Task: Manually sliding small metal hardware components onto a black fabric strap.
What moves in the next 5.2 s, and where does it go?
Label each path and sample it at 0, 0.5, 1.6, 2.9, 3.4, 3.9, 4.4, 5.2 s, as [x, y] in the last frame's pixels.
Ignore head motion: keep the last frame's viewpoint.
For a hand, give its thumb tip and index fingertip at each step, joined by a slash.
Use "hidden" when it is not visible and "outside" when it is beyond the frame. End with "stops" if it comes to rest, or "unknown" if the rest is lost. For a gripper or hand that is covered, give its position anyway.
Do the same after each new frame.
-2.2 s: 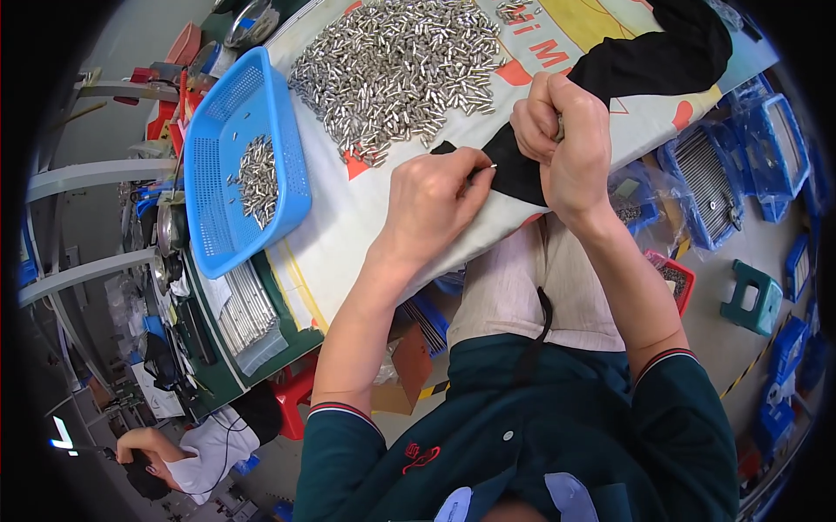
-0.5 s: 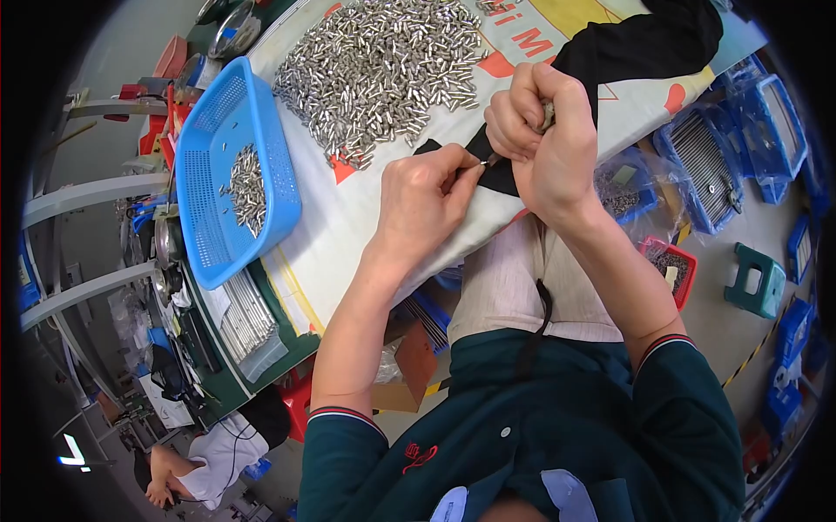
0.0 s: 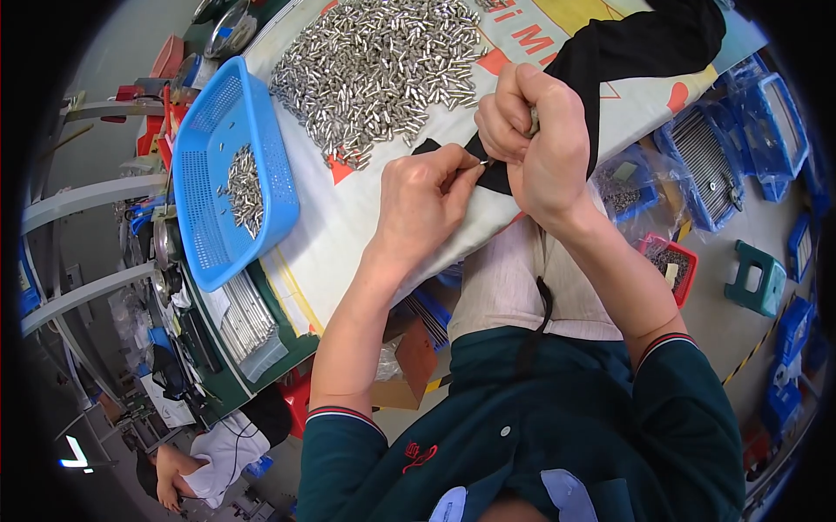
scraper knife with wrapped handle: [530, 127] [526, 123] [513, 128] hidden [523, 120] [519, 119] [518, 115] [526, 118]
small silver metal tube: [483, 163] [423, 122] hidden hidden hidden hidden hidden hidden
small silver metal tube: hidden hidden hidden [470, 165] [444, 139] [372, 119] hidden hidden
left hand: [471, 173]/[466, 171] [411, 132]/[418, 132] [397, 147]/[394, 147] [460, 174]/[453, 170] [435, 140]/[434, 141] [364, 129]/[370, 101] [393, 136]/[395, 140] [444, 176]/[440, 173]
right hand: [523, 71]/[527, 126] [515, 71]/[519, 122] [506, 72]/[514, 125] unknown

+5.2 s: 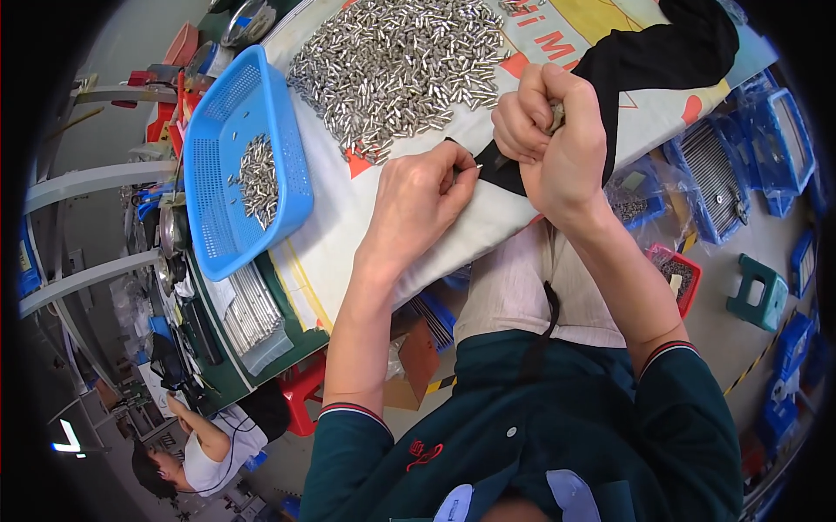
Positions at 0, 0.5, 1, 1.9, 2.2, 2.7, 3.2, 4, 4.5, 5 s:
scraper knife with wrapped handle: [551, 123] [546, 124] [541, 126] [534, 127] [544, 124] [543, 122] [543, 123] [538, 123] [556, 126] [549, 123]
small silver metal tube: [478, 167] [479, 166] [480, 167] [485, 171] [409, 130] [407, 132] hidden hidden hidden hidden
left hand: [463, 176]/[459, 173] [463, 176]/[460, 170] [464, 176]/[461, 171] [475, 179]/[465, 168] [402, 130]/[413, 128] [392, 117]/[416, 111] [439, 135]/[426, 135] [470, 170]/[463, 158] [468, 172]/[465, 168] [468, 172]/[464, 170]

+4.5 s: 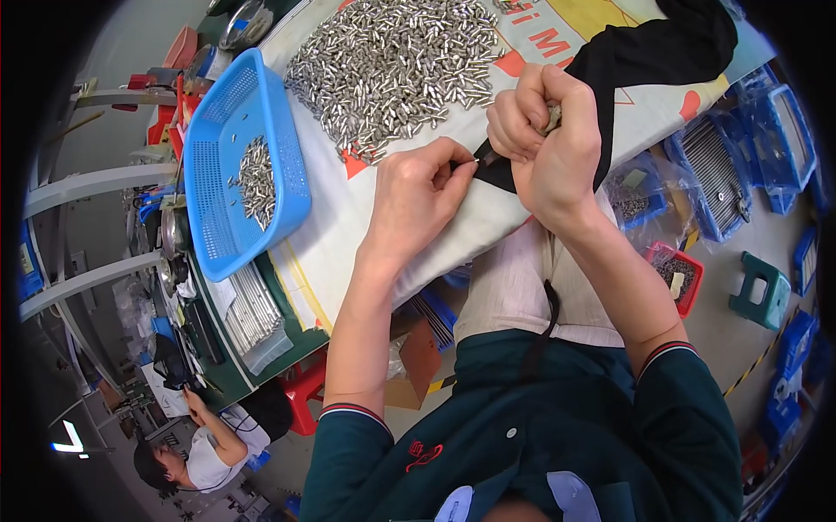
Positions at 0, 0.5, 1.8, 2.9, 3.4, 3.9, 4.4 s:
scraper knife with wrapped handle: [547, 123] [540, 119] [505, 126] [521, 121] stops
small silver metal tube: [475, 162] [476, 162] [475, 156] [414, 123] [405, 115] hidden hidden
left hand: [463, 171]/[459, 167] [463, 171]/[458, 169] [466, 166]/[465, 155] [398, 125]/[419, 110] [388, 120]/[409, 109] [373, 119]/[397, 119] [414, 130]/[420, 125]
right hand: [538, 76]/[542, 121] [532, 74]/[536, 119] [502, 72]/[505, 123] [511, 71]/[515, 120] stops

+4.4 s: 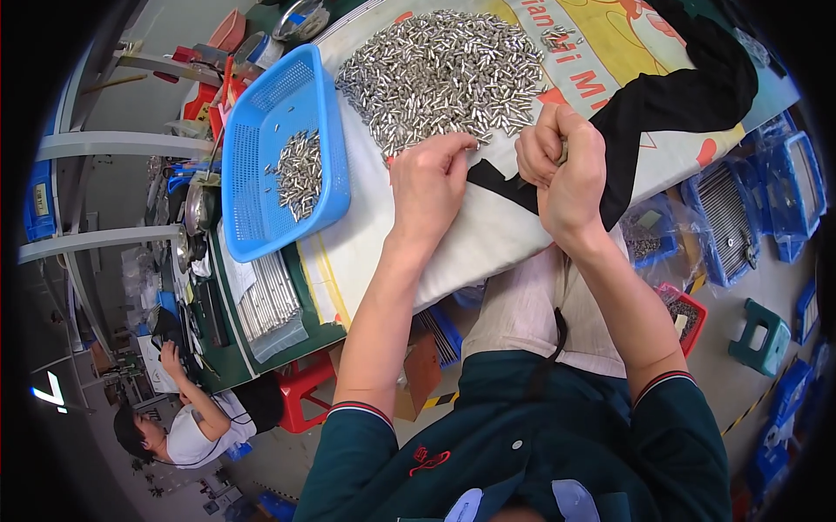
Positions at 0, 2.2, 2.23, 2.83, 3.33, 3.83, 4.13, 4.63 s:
small silver metal tube: hidden [508, 189] [508, 189] [508, 188] [509, 188] [503, 187] [501, 175] [444, 130]
left hand: [458, 150]/[464, 145] [493, 195]/[489, 191] [494, 194]/[489, 192] [495, 194]/[489, 192] [496, 196]/[490, 193] [497, 197]/[491, 189] [493, 179]/[489, 176] [432, 133]/[453, 128]

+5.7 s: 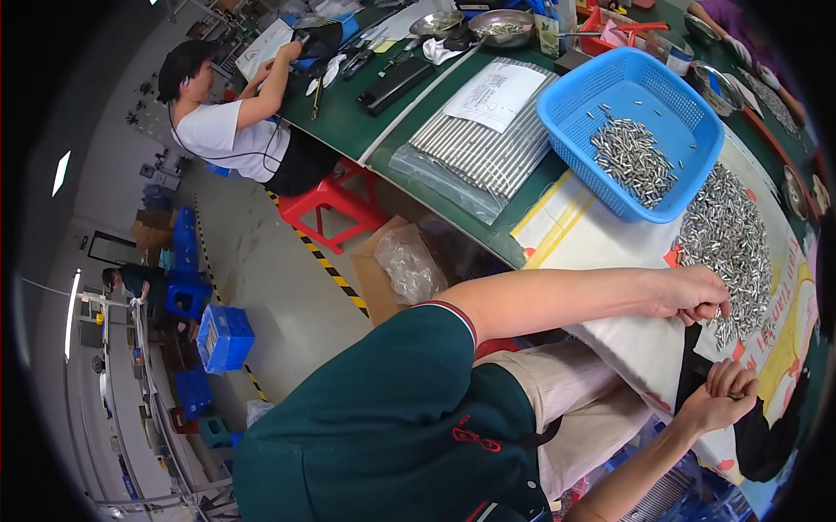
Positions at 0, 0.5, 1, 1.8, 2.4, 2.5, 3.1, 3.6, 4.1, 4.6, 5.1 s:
scraper knife with wrapped handle: [716, 381] [726, 383] [720, 393] [688, 360] stops
left hand: [719, 304]/[718, 320] [724, 286]/[733, 288] [633, 175]/[645, 138] [416, 351]/[410, 361] [367, 412]/[369, 419] [367, 416]/[369, 422] [371, 425]/[370, 431] [340, 470]/[334, 474] [332, 489]/[323, 490] [350, 467]/[340, 466] [366, 441]/[356, 437]
right hand: [754, 376]/[733, 392] [752, 369]/[729, 387] [746, 375]/[723, 390] [675, 342]/[683, 352] [682, 352]/[697, 352] [683, 353]/[696, 353] [526, 440]/[532, 443] [495, 479]/[513, 466] [504, 486]/[513, 473] [482, 446]/[498, 443] [501, 460]/[525, 467]

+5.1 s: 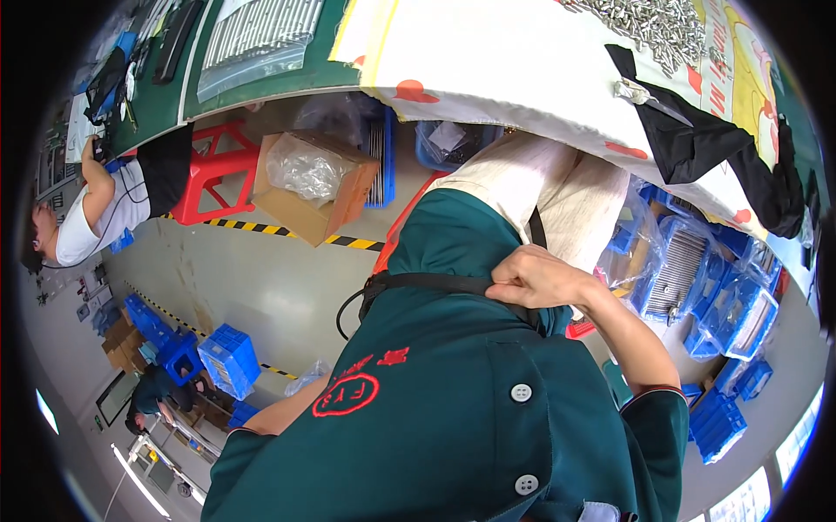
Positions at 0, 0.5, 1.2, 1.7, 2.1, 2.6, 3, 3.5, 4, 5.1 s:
left hand: [367, 352]/[357, 355] [370, 305]/[347, 309] [462, 307]/[452, 306] [364, 314]/[367, 326] [363, 265]/[383, 281] [382, 255]/[398, 259] [373, 266]/[385, 258] [378, 259]/[386, 254] [393, 278]/[394, 250] [398, 304]/[396, 265]
right hand: [489, 295]/[520, 289] [532, 339]/[547, 339] [553, 361]/[549, 354] [525, 295]/[536, 287] [550, 300]/[554, 296] [562, 313]/[561, 301] [562, 300]/[561, 298] [564, 295]/[563, 295] [556, 307]/[561, 302] [547, 320]/[561, 326]

